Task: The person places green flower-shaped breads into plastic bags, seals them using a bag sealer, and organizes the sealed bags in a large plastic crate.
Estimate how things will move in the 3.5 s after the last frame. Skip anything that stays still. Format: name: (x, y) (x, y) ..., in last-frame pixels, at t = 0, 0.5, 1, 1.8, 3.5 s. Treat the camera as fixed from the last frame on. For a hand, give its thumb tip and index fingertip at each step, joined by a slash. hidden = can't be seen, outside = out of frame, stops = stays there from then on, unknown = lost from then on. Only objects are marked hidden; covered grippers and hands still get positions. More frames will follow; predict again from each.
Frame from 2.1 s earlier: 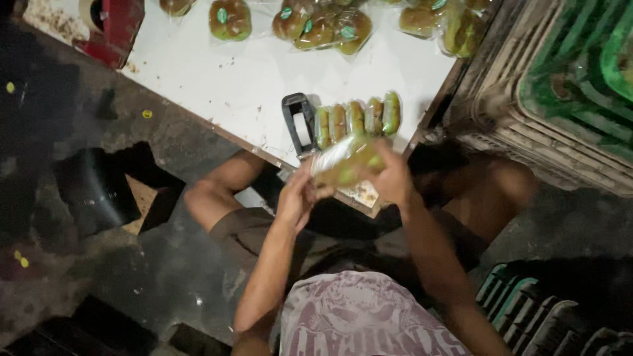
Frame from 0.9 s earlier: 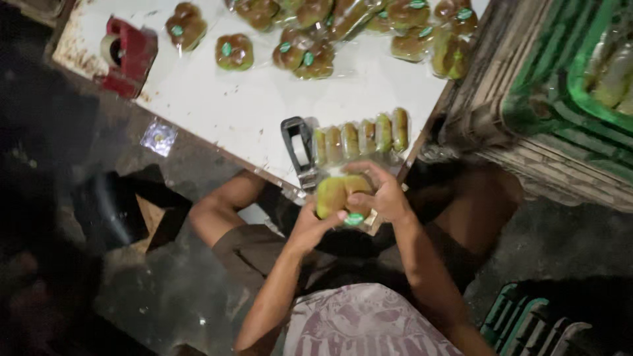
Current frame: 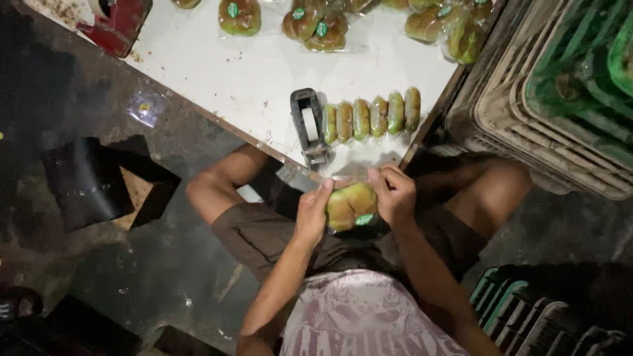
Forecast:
bagged green flower bread: (351, 206) (342, 206) (333, 213) (315, 184) (424, 98)
left hand: (329, 179)/(345, 178) (332, 187)/(320, 167) (335, 195)/(331, 191) (313, 186)/(305, 167) (361, 127)/(345, 117)
right hand: (368, 169)/(370, 176) (348, 185)/(340, 180) (344, 192)/(344, 185) (319, 179)/(327, 162) (409, 112)/(432, 97)

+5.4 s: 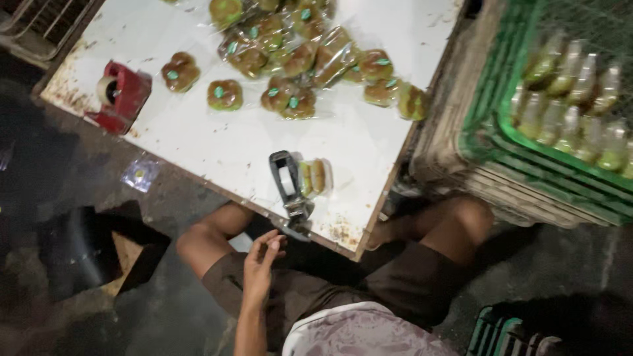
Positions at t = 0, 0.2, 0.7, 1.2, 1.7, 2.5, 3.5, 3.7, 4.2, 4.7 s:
bagged green flower bread: hidden hidden hidden hidden hidden (357, 221) (335, 271) (330, 266) (323, 264) (323, 270)
bagged green flower bread: (226, 10) (223, 9) (218, 6) (214, 4) (336, 51) (328, 84) hidden hidden hidden hidden
left hand: (278, 241)/(279, 230) (269, 227)/(269, 216) (270, 73)/(244, 54) (226, 5)/outside (342, 79)/(332, 55) (329, 200)/(329, 204) (335, 279)/(338, 256) (321, 242)/(329, 238) (304, 244)/(321, 239) (325, 263)/(323, 251)

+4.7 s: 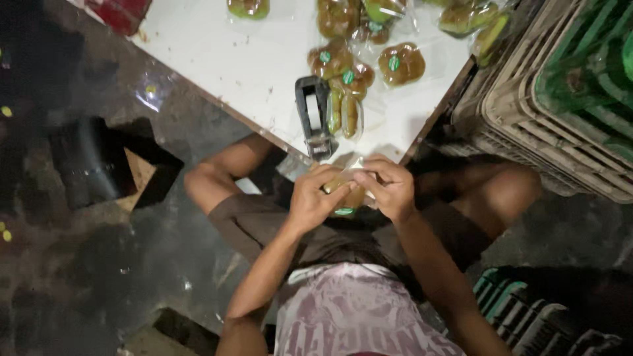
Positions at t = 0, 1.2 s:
bagged green flower bread: (346, 194) (305, 164)
left hand: (349, 186)/(347, 174) (296, 165)/(295, 149)
right hand: (358, 174)/(357, 167) (318, 126)/(326, 130)

